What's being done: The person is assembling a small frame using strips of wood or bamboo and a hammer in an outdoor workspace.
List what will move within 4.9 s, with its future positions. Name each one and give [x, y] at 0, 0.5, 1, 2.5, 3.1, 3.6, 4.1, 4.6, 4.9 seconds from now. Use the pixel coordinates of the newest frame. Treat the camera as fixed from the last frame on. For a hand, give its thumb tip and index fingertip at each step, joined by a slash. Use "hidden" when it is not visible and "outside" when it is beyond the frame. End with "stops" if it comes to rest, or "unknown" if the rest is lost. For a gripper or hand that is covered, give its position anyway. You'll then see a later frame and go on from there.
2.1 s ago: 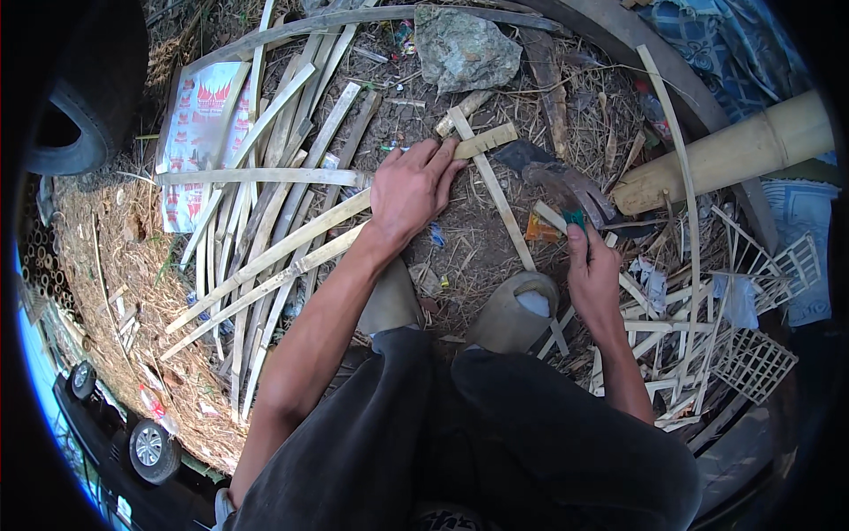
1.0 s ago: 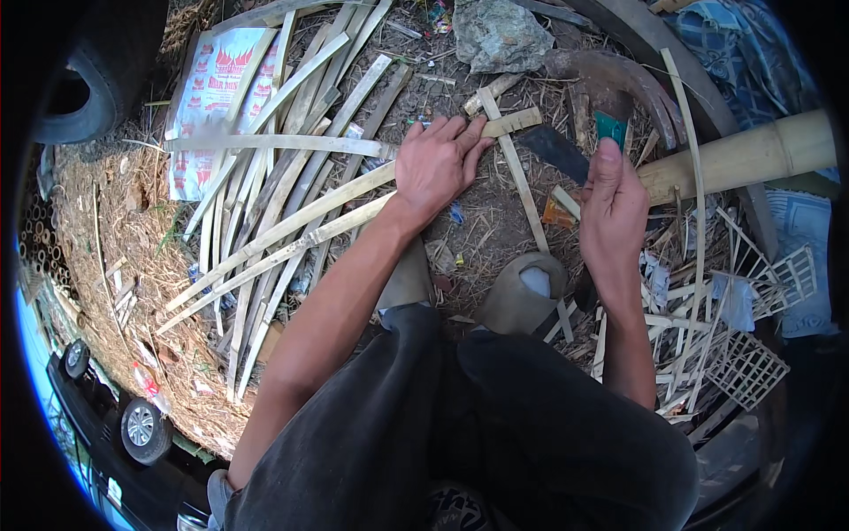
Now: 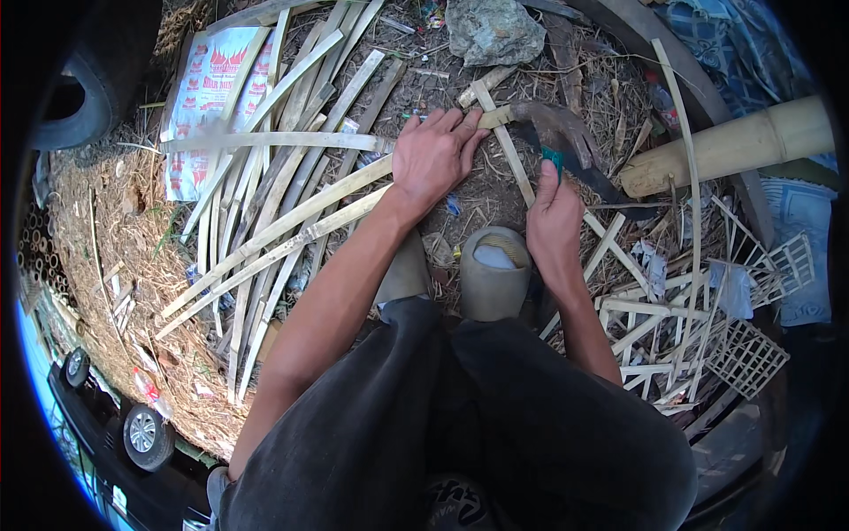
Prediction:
claw hammer with green and black handle: [553, 155] [610, 187] [593, 201] stops
long bamboo strip with pencil marks: [342, 189] [354, 185] [310, 174] [368, 167] [369, 158] [382, 163] [341, 216] [336, 219] [325, 215]
pale bamboo cross strip: [520, 175] [520, 175] [519, 134] [494, 162] [506, 159] [503, 159] [504, 170] stops
left hand: [482, 135]/[479, 113] [479, 138]/[464, 119] [488, 65]/[460, 55] [430, 93]/[428, 109] [417, 80]/[422, 110] [432, 95]/[428, 112] [446, 103]/[427, 117] [446, 107]/[424, 114] [441, 108]/[407, 111]
right hand: [553, 163]/[548, 184] [612, 197]/[611, 210] [549, 209]/[556, 212] [513, 189]/[519, 185] [528, 186]/[533, 182] [527, 190]/[536, 182] [521, 195]/[528, 189] [523, 200]/[531, 192] [510, 175]/[523, 170]

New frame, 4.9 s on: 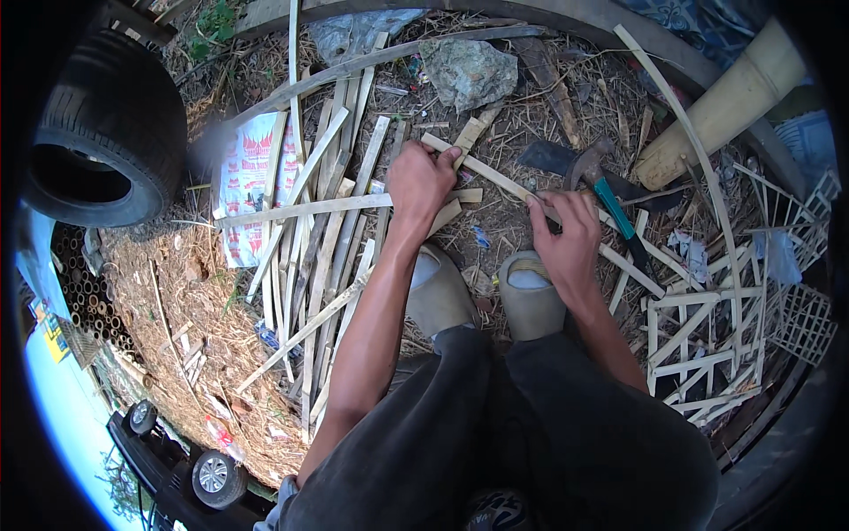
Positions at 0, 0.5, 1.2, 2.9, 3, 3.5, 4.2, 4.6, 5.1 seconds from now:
long bamboo strip with pencil marks: [378, 263] [381, 249] [378, 314] [298, 211] [297, 213] [324, 195] [367, 193] [369, 207] [371, 231]
pale bamboo cross strip: [528, 198] [564, 210] [528, 183] [414, 151] [414, 152] [455, 139] [491, 129] [492, 128] [510, 131]
greyish bamboo cross strip: [342, 203] [342, 203] [342, 203] [342, 203] [342, 203] [457, 166] [486, 193] [505, 200] [506, 199]
curved thin bamboo strip: hidden hidden hidden [386, 91] [349, 93] [310, 105] stops
left hand: [460, 152]/[432, 160] [463, 148]/[432, 159] [495, 141]/[477, 149] [295, 163]/[294, 156] [294, 163]/[292, 154] [324, 145]/[322, 141] [383, 119]/[368, 116] [389, 118]/[369, 111] [403, 143]/[385, 128]
right hand: [531, 201]/[543, 193] [492, 169]/[501, 167] [510, 164]/[513, 164] [465, 35]/[460, 37] [448, 30]/[445, 27] [455, 179]/[464, 156] [547, 221]/[559, 223] [561, 227]/[553, 202] [557, 221]/[555, 203]

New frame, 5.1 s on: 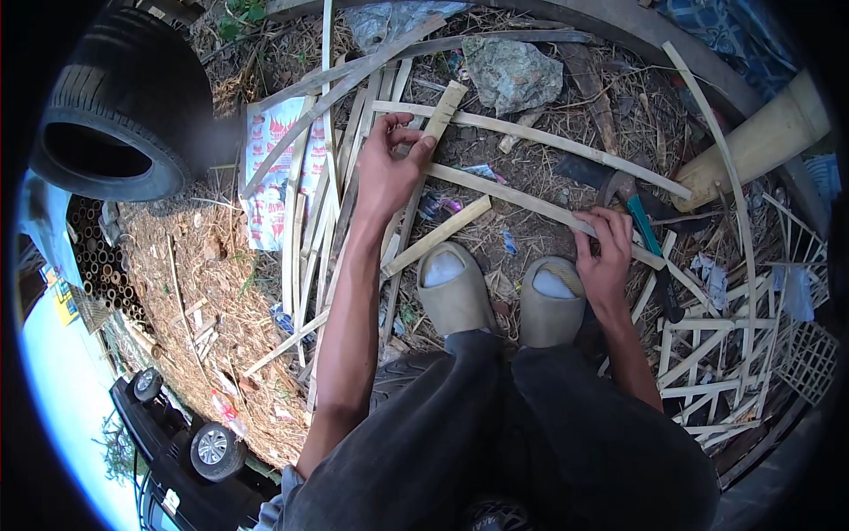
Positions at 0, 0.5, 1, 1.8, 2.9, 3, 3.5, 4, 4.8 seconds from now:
claw hammer with green and black handle: [639, 222] [639, 222] [639, 222] [639, 222] [639, 222] [639, 222] [639, 222] [640, 224] [689, 290]
long bamboo strip with pencil marks: [391, 228] [369, 256] [388, 210] [381, 226] [382, 216] [384, 214] [380, 209] [399, 197] [378, 262]
greyish bamboo cross strip: [531, 203] [529, 194] [533, 210] [549, 175] [538, 156] [538, 157] [537, 161] [560, 176] [542, 161]
left hand: [430, 140]/[411, 123] [428, 149]/[386, 142] [425, 140]/[410, 156] [410, 154]/[415, 161] [421, 128]/[413, 122] [418, 129]/[414, 126] [405, 128]/[403, 125] [421, 130]/[415, 124] [427, 134]/[417, 137]
right hand: [581, 232]/[581, 214] [584, 225]/[586, 208] [617, 256]/[622, 240] [608, 214]/[610, 197] [610, 198]/[614, 183] [608, 199]/[612, 184] [603, 208]/[629, 196] [659, 281]/[675, 274] [676, 334]/[689, 334]

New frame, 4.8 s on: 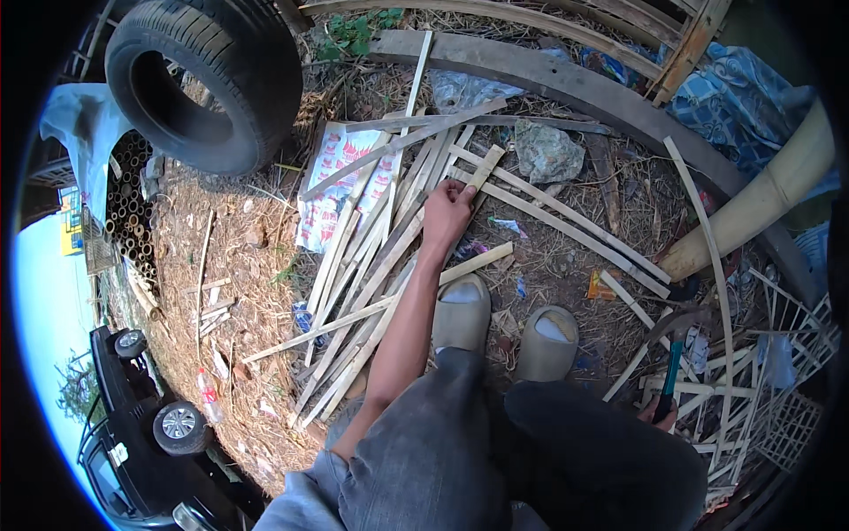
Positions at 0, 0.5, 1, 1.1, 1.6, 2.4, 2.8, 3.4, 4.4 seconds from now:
claw hammer with green and black handle: [674, 356] [637, 324] [635, 325] [634, 325] [631, 326] [631, 326] [631, 326] [631, 326] [594, 276]
long bamboo strip with pencil marks: [409, 285] [416, 292] [459, 226] [445, 222] [481, 198] [418, 240] [446, 214] [421, 273] [427, 274]
greyish bamboo cross strip: [557, 224] [535, 213] [535, 213] [535, 213] [535, 213] [535, 213] [535, 213] [552, 223] [555, 218]
left hand: [472, 190]/[463, 191] [490, 200]/[472, 196] [477, 225]/[461, 218] [463, 223]/[449, 215] [472, 231]/[465, 228] [443, 220]/[439, 218] [441, 212]/[438, 206] [479, 203]/[472, 187] [395, 191]/[389, 197]
right hand: [658, 394]/[670, 396] [645, 347]/[665, 341] [490, 129]/[477, 113] [483, 134]/[469, 113] [359, 193]/[358, 184] [474, 362]/[471, 347] [424, 280]/[435, 273] [600, 266]/[621, 265] [586, 269]/[610, 269]

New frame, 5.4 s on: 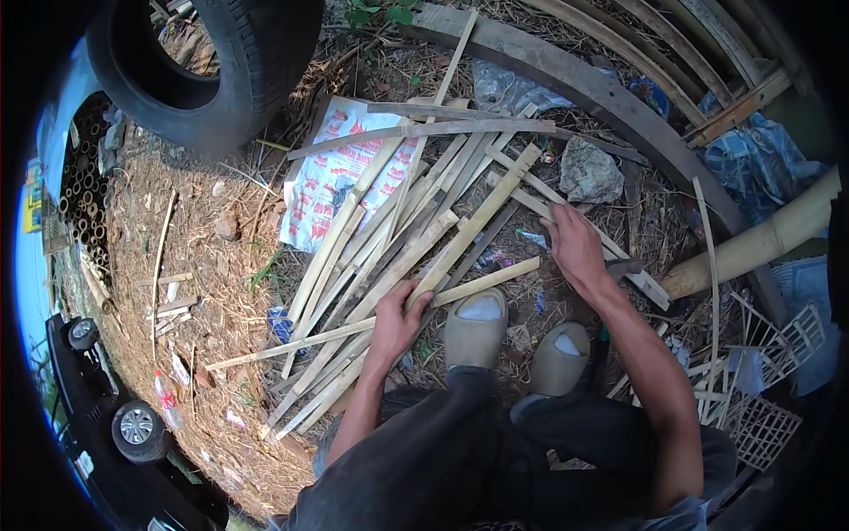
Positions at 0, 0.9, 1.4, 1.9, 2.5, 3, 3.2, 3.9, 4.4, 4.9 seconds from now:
long bamboo strip with pencil marks: [431, 281] [455, 275] [447, 282] [444, 285] [435, 286] [428, 290] [425, 300] stops
curved thin bamboo strip: [422, 129] [411, 132] [411, 120] [423, 164] [435, 145] [514, 164] [555, 155] [465, 109] [491, 124] [491, 124]
light bamboo slat: hidden hidden hidden hidden hidden hidden hidden [297, 235] [465, 285] [545, 246]
left hand: [427, 291]/[420, 281] [456, 288]/[448, 283] [457, 290]/[446, 285] [456, 291]/[444, 286] [461, 286]/[448, 280] [437, 280]/[425, 272] [355, 260]/[337, 255] [292, 254]/[300, 255] [491, 279]/[470, 238] [427, 258]/[406, 226]
right hand: [549, 220]/[555, 210] [505, 130]/[512, 114] [512, 104]/[526, 89] [471, 130]/[480, 110] [525, 132]/[535, 128] [608, 259]/[615, 269] [628, 266]/[629, 278] [521, 134]/[530, 99] [604, 226]/[599, 216] [690, 242]/[685, 232]

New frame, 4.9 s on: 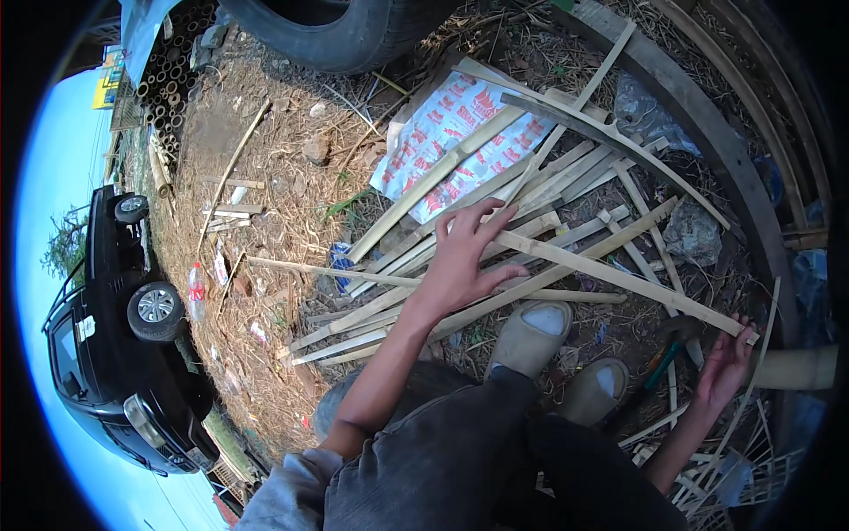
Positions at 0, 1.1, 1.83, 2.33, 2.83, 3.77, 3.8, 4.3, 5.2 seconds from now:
claw hammer with green and black handle: [659, 368] [659, 368] [659, 368] [659, 368] [659, 368] [659, 368] [659, 368] [659, 368] [685, 404]
long bamboo strip with pencil marks: [517, 292] [517, 292] [536, 268] [540, 131] [269, 240] [502, 287] [502, 287] [546, 277] [522, 165]
light bamboo slat: [624, 280] [524, 80] stops
brownish bamboo slat: hidden [524, 224] [642, 342] [653, 358] [652, 315] [659, 324] [654, 331] [642, 342] [702, 402]
long tapered bamboo strip: [411, 283] [411, 283] [411, 283] [411, 283] [411, 283] [411, 283] [411, 283] [411, 283] [413, 210]
left hand: [514, 253]/[504, 214] [465, 272]/[453, 233] [566, 266]/[554, 247] [514, 206]/[503, 184] unknown
right hand: [748, 332]/[747, 320] [645, 291]/[663, 276] [709, 355]/[708, 346] [722, 402]/[723, 392] [711, 371]/[711, 360] [636, 280]/[639, 281] [633, 286]/[636, 287] [624, 323]/[642, 330] [677, 401]/[676, 409]

